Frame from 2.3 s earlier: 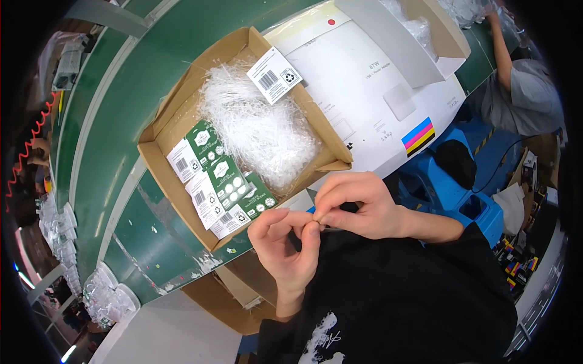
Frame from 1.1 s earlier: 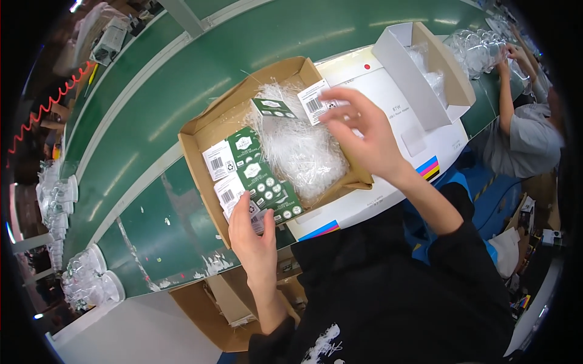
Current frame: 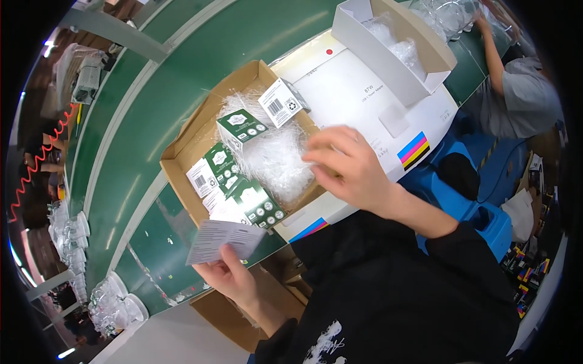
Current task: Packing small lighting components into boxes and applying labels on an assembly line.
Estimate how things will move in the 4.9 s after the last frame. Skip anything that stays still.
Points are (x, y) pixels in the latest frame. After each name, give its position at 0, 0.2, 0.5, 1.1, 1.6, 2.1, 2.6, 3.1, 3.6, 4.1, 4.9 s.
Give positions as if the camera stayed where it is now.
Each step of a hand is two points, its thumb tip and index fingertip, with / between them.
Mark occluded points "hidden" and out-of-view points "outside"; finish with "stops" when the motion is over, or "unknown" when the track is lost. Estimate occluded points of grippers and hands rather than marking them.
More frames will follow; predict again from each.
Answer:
green and white folded hang tag: (225, 242) (273, 240) (283, 247) (297, 229) (306, 195) (301, 209) (314, 216) (325, 219) (331, 214) (339, 242) (334, 240)
left hand: (225, 245)/(208, 240) (258, 243)/(250, 234) (281, 243)/(281, 234) (291, 229)/(298, 219) (311, 211)/(306, 191) (290, 213)/(287, 197) (301, 219)/(295, 203) (313, 222)/(303, 207) (319, 219)/(308, 201) (332, 222)/(327, 206) (328, 223)/(320, 221)
right hand: (321, 169)/(312, 160) (301, 146)/(298, 139) (310, 151)/(310, 149) (337, 167)/(335, 165) (326, 191)/(323, 187) (331, 202)/(324, 199) (350, 178)/(345, 181) (337, 203)/(339, 198) (338, 198)/(339, 193) (336, 214)/(335, 210) (339, 223)/(334, 217)

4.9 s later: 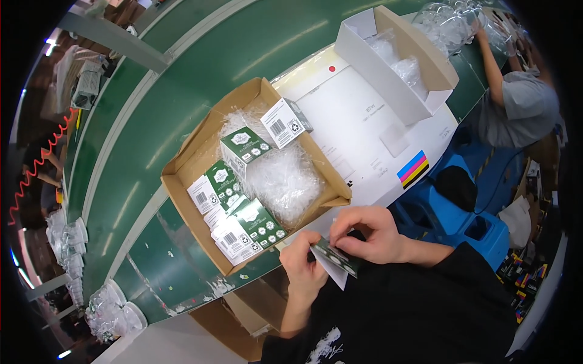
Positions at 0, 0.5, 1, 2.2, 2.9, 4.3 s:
green and white folded hang tag: (333, 260) (317, 256) (321, 240) hidden hidden (295, 229)
left hand: (328, 242)/(319, 240) (319, 244)/(314, 238) (310, 253)/(314, 254) (307, 254)/(310, 247) (323, 244)/(320, 237) (322, 243)/(315, 241)

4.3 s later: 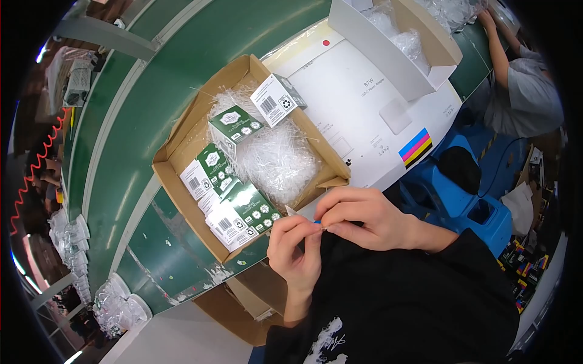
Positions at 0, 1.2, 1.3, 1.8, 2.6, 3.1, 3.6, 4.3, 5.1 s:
green and white folded hang tag: (291, 211) (335, 193) (335, 194) (328, 193) hidden hidden (259, 136) (259, 139) (259, 144)
green and white folded hang tag: hidden hidden hidden hidden hidden hidden (233, 213) (256, 226) (281, 227)
left hand: (320, 226)/(313, 224) (324, 226)/(317, 224) (324, 225)/(315, 222) (323, 226)/(315, 223) (278, 217)/(263, 202) (257, 219)/(234, 204) (243, 228)/(237, 207) (247, 233)/(228, 220) (283, 226)/(268, 212)
right hand: (332, 228)/(329, 225) (334, 226)/(332, 222) (333, 227)/(331, 223) (333, 225)/(329, 219) (331, 220)/(327, 214) (328, 215)/(325, 208) (283, 119)/(271, 94) (305, 160)/(310, 158) (339, 155)/(329, 145)

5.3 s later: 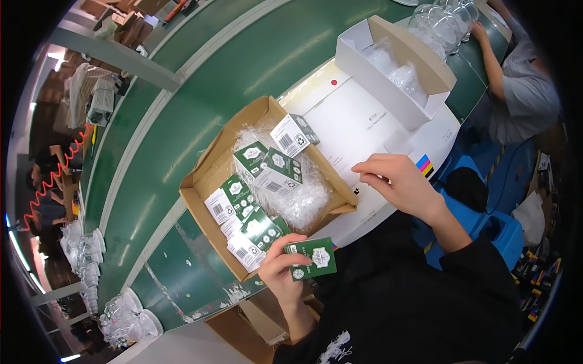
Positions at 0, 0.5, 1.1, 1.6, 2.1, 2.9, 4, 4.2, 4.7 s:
green and white folded hang tag: (312, 258) (319, 228) (324, 236) (330, 240) (332, 247) (345, 253) (338, 258) (340, 261) (331, 269)
left hand: (307, 253)/(306, 254) (309, 237)/(313, 230) (318, 239)/(310, 225) (326, 243)/(319, 227) (323, 243)/(319, 228) (333, 238)/(333, 223) (320, 238)/(324, 233) (322, 239)/(327, 238) (315, 238)/(323, 251)
right hand: (366, 179)/(359, 172) (363, 201)/(364, 200) (341, 218)/(341, 215) (343, 219)/(344, 216) (335, 231)/(333, 229) (339, 229)/(335, 227) (331, 240)/(330, 233) (333, 243)/(331, 238) (345, 232)/(333, 238)

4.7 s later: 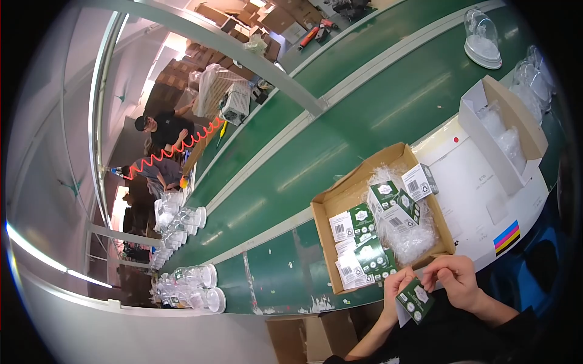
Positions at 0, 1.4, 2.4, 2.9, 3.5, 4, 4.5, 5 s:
green and white folded hang tag: (414, 302) (424, 279) (432, 279) hidden hidden (431, 289) (429, 287) (437, 269)
left hand: (411, 273)/(412, 287) (415, 276)/(418, 272) (423, 279)/(425, 272) (424, 282)/(423, 280) (424, 282)/(422, 279) (425, 284)/(425, 280) (426, 279)/(425, 275) (430, 273)/(424, 246)
right hand: (438, 270)/(427, 274) (435, 270)/(428, 268) (432, 280)/(432, 274) (432, 282)/(435, 277) (431, 284)/(434, 279) (433, 284)/(437, 279) (436, 281)/(438, 274) (440, 269)/(437, 265)

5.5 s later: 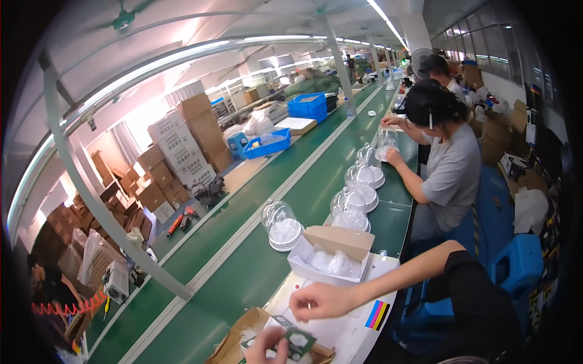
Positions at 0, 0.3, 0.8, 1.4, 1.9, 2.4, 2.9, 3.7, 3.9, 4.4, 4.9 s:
green and white folded hang tag: (297, 343) (281, 273) (269, 222) (267, 225) (265, 234) (265, 238) (254, 244) (238, 252) (233, 254) (196, 233) hidden
clear dome lamp with white base: (282, 227) (282, 227) (282, 227) (282, 227) (282, 227) (282, 227) (282, 227) (265, 243) (265, 244) (215, 216) (204, 230)
left hand: (286, 340)/(278, 328) (271, 266)/(270, 259) (263, 214)/(262, 210) (263, 214)/(261, 208) (262, 222)/(260, 216) (262, 221)/(262, 217) (260, 224)/(258, 220) (245, 232)/(246, 225) (238, 234)/(240, 229) (191, 211)/(189, 213) (185, 222)/(178, 217)
right hand: (299, 315)/(299, 314) (285, 245)/(286, 243) (276, 203)/(278, 202) (271, 207)/(273, 209) (268, 217)/(272, 215) (264, 219)/(271, 220) (262, 222)/(267, 223) (289, 319)/(288, 317) (281, 308)/(279, 306) (283, 305)/(282, 305) (286, 310)/(285, 309)

